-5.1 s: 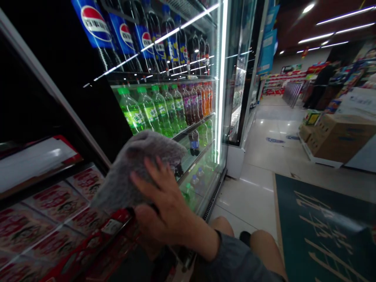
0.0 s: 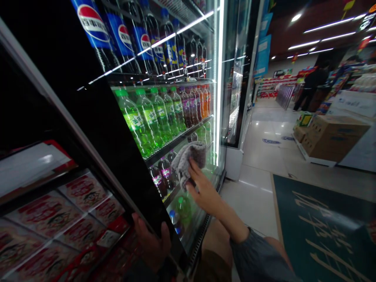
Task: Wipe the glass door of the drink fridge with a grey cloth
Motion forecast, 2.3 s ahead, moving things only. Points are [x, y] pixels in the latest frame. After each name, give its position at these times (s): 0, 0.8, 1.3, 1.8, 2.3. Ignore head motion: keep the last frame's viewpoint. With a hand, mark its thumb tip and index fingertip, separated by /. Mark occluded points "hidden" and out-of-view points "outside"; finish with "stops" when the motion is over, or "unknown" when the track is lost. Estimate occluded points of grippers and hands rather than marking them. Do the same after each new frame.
grey cloth: [189, 161] [166, 206] [192, 182] [188, 188] [192, 187]
right hand: [185, 186]/[178, 169] [176, 234]/[163, 208] [191, 203]/[187, 181] [190, 212]/[183, 189] [192, 209]/[187, 186]

